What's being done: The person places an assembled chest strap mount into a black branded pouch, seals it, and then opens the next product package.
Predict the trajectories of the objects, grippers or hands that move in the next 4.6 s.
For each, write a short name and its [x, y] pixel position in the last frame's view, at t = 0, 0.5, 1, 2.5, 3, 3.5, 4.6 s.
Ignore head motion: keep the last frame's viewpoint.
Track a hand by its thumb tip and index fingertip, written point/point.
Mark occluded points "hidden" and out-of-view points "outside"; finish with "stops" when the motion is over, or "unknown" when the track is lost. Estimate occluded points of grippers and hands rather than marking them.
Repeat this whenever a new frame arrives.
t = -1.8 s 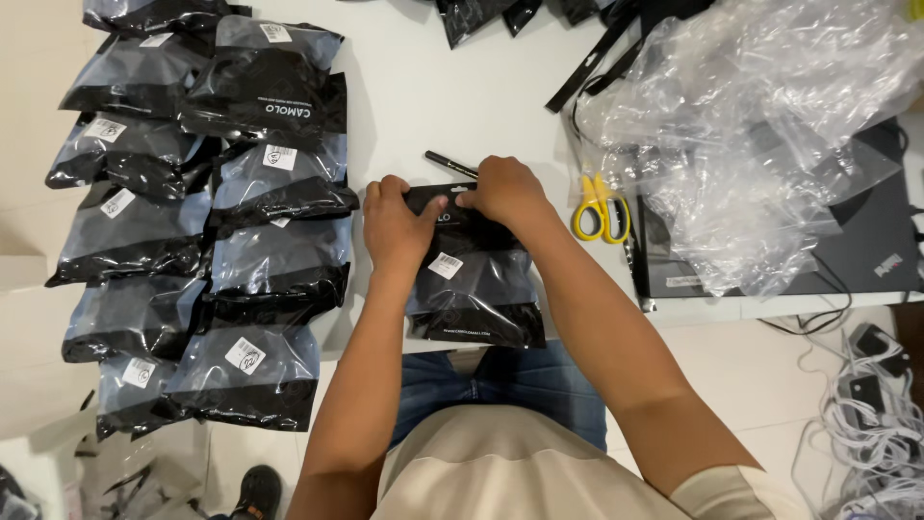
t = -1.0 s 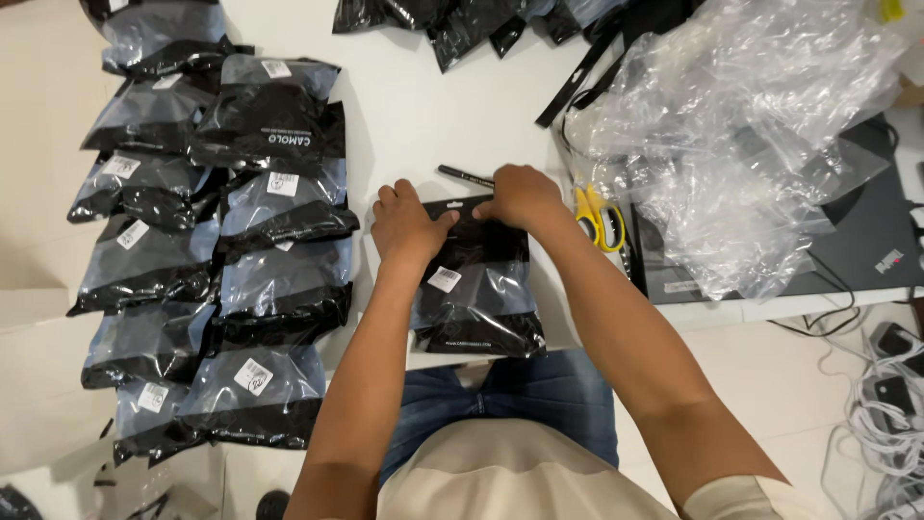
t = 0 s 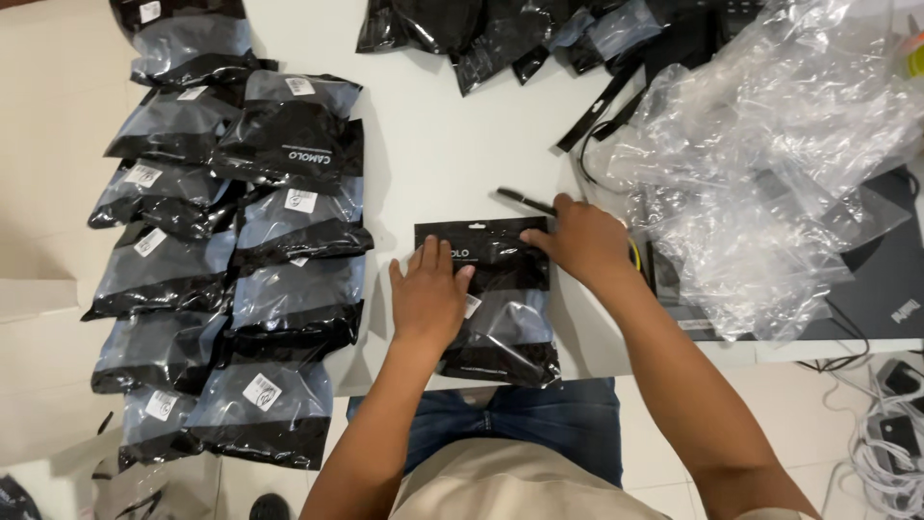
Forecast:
black marker pen: [527, 201] [561, 319] [632, 340] [535, 345] [535, 350] [539, 347] [547, 341]
left hand: [469, 265]/[444, 246] [562, 327]/[554, 290] [563, 343]/[567, 334] [500, 357]/[453, 295] [498, 356]/[460, 298] [496, 356]/[459, 298] [494, 357]/[453, 295]
right hand: [532, 233]/[559, 216] [559, 330]/[559, 308] [603, 326]/[561, 283] [497, 338]/[505, 336] [494, 339]/[502, 338] [495, 337]/[505, 339] [503, 332]/[509, 332]

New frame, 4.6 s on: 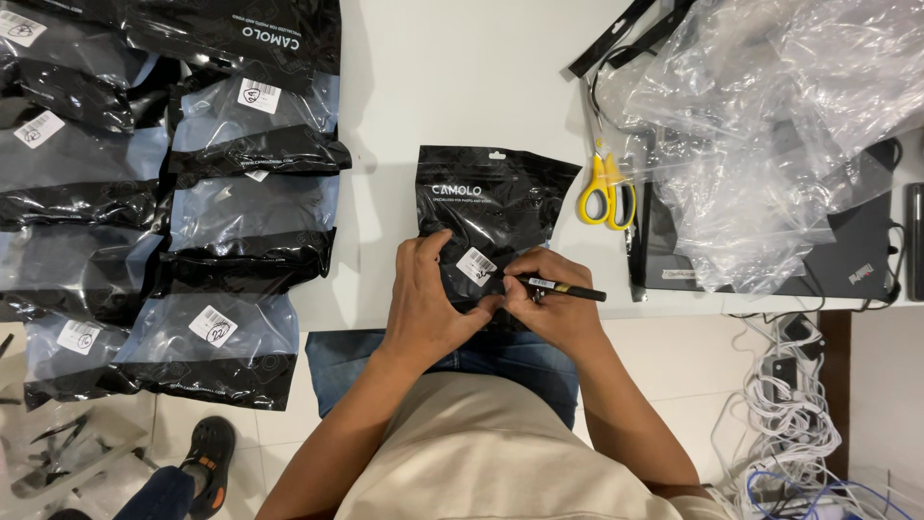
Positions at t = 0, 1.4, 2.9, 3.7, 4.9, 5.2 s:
black CAMOLO pouch: [489, 235] [502, 229] [497, 249] outside outside outside
black marker pen: [557, 287] [495, 256] [625, 276] stops
left hand: [487, 300]/[448, 230] [495, 302]/[432, 214] [426, 246]/[435, 249] outside outside outside
right hand: [504, 275]/[509, 275] [460, 263]/[455, 253] [542, 268]/[533, 262] [492, 254]/[485, 234] [483, 256]/[481, 241] [489, 257]/[485, 243]

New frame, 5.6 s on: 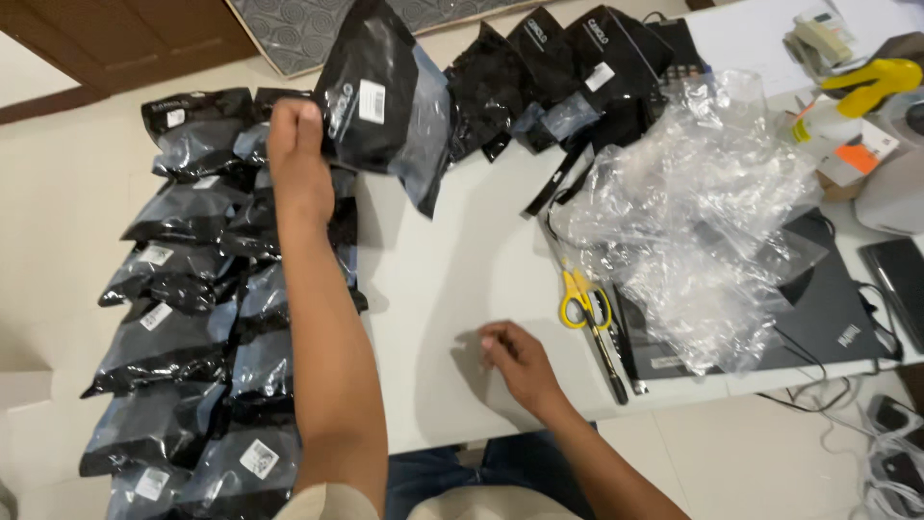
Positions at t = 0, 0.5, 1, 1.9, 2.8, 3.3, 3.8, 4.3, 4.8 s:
black CAMOLO pouch: [384, 108] [475, 308] [477, 348] [465, 342] [484, 351] [494, 384] [492, 343] [498, 337] [508, 336]
left hand: [309, 108]/[316, 125] [518, 397]/[516, 391] [498, 368]/[479, 316] [477, 398]/[464, 357] [475, 400]/[487, 386] [485, 384]/[486, 401] [453, 353]/[447, 365] [578, 419]/[566, 415] [470, 301]/[456, 275]
right hand: [487, 340]/[481, 337] [539, 336]/[524, 324] [539, 339]/[534, 345] [478, 374]/[479, 368] [498, 376]/[501, 395] [505, 375]/[514, 387] [555, 340]/[554, 345] [534, 356]/[540, 314] [520, 339]/[518, 306]

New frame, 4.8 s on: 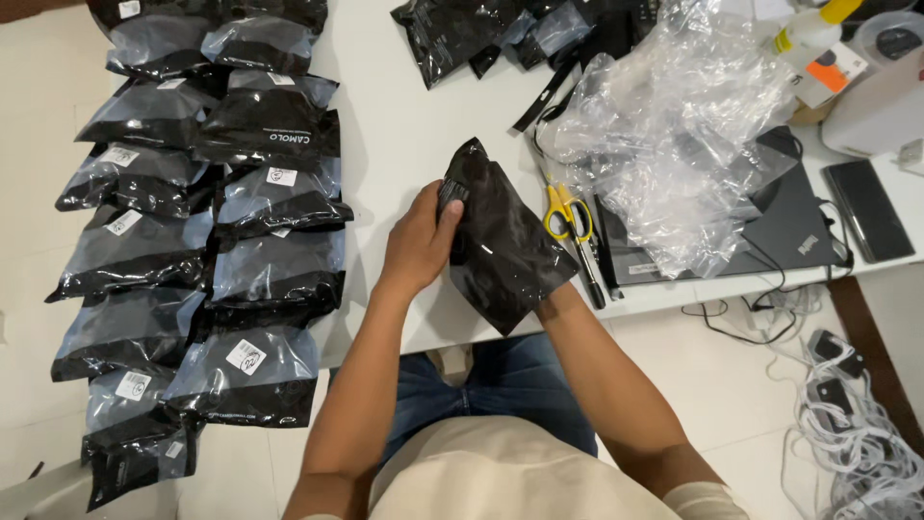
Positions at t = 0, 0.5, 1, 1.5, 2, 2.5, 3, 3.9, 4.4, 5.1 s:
black CAMOLO pouch: [498, 238] [434, 217] [450, 188] [450, 188] [450, 188] [450, 188] [450, 188] [450, 188] [450, 188] [440, 169]
small clear zip bag: hidden [582, 250] [597, 249] [567, 231] [510, 213] [489, 186] [474, 183] [423, 185] [394, 179] [438, 144]
black phone clamp: hidden hidden [599, 258] [559, 238] [521, 235] [499, 205] [488, 211] [428, 201] [400, 199] [440, 155]
clear bag with black mount parts: hidden [548, 221] [545, 202] [566, 168] [598, 187] [542, 226] [536, 242] [490, 220] [478, 255] [481, 260]
left hand: [463, 194]/[446, 180] [361, 201]/[358, 194] [501, 240]/[494, 217] [544, 245]/[545, 221] [503, 231]/[511, 217] [491, 219]/[506, 203] [508, 235]/[490, 202] [420, 193]/[415, 187] [390, 199]/[388, 195] [421, 149]/[416, 139]
right hand: [507, 252]/[505, 221] [557, 235]/[557, 203] [624, 245]/[580, 185] [676, 230]/[634, 238] [633, 211]/[632, 163] [541, 254]/[552, 218] [573, 252]/[579, 206] [524, 208]/[527, 195] [501, 237]/[503, 227] [448, 180]/[456, 143]

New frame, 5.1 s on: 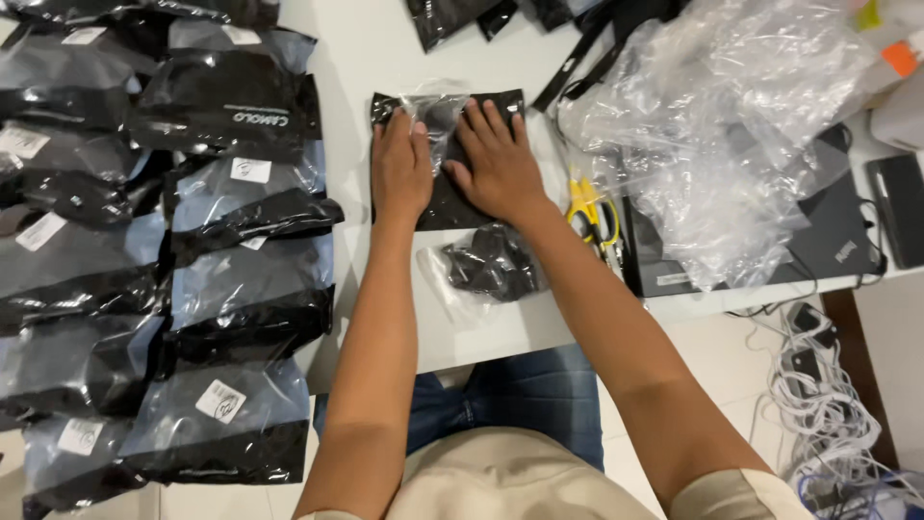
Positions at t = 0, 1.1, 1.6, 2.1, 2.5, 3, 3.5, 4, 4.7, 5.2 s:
black CAMOLO pouch: [448, 162] [471, 158] stops
small clear zip bag: [437, 118] [455, 165] [466, 161] [462, 154] [459, 138] [480, 141] [474, 150] [397, 130] [410, 210] [394, 267]
black phone clamp: [439, 133] [457, 157] [458, 163] [459, 145] [462, 139] [464, 130] [465, 142] [536, 124] [574, 256] [457, 318]
left hand: [417, 126]/[409, 110] [418, 163]/[438, 156] [492, 193]/[461, 169] [437, 149]/[441, 159] [479, 159]/[472, 164] [439, 135]/[445, 116] [420, 124]/[436, 136] [325, 125]/[342, 131] [414, 243]/[432, 213] [409, 301]/[387, 269]
right hand: [448, 164]/[458, 117] [477, 168]/[472, 168] [466, 165]/[476, 176] [484, 158]/[497, 167] [489, 156]/[472, 142] [474, 173]/[472, 127] [470, 169]/[474, 145] [542, 134]/[544, 119] [586, 251]/[596, 211] [465, 302]/[476, 261]

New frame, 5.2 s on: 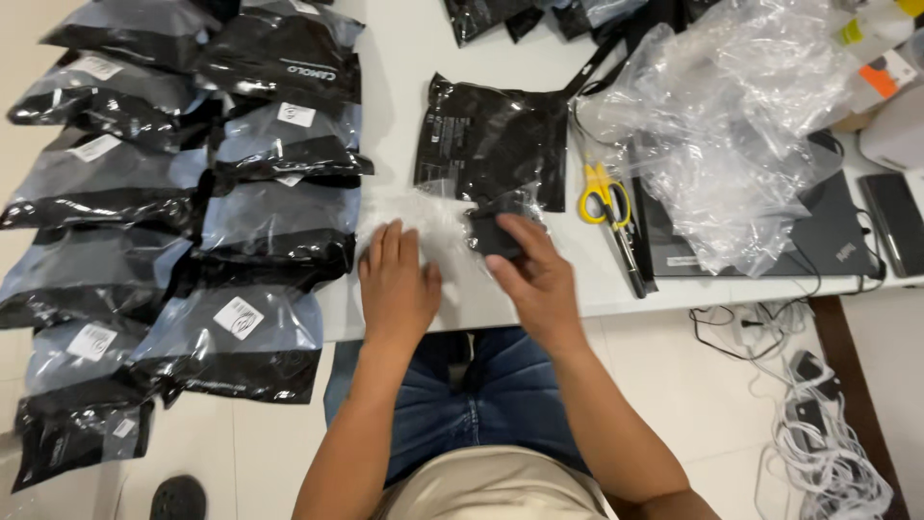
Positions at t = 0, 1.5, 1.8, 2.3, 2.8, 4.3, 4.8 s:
small clear zip bag: [422, 231] [620, 201] [616, 202] [626, 207] [623, 220] hidden hidden
black phone clamp: [494, 234] [394, 234] stops
clear bag with black mount parts: [505, 217] [505, 217] [505, 217] [509, 230] [496, 228] [506, 233] [523, 236]
left hand: [431, 268]/[414, 235] [512, 271]/[490, 226] [482, 262]/[456, 218] [467, 235]/[465, 239] [450, 238]/[453, 237] [490, 266]/[494, 263] [507, 253]/[511, 262]
right hand: [489, 259]/[503, 221] [579, 251]/[604, 197] [594, 254]/[599, 235] [571, 242]/[583, 212] [592, 241]/[590, 224] [497, 255]/[493, 260] [548, 272]/[535, 263]

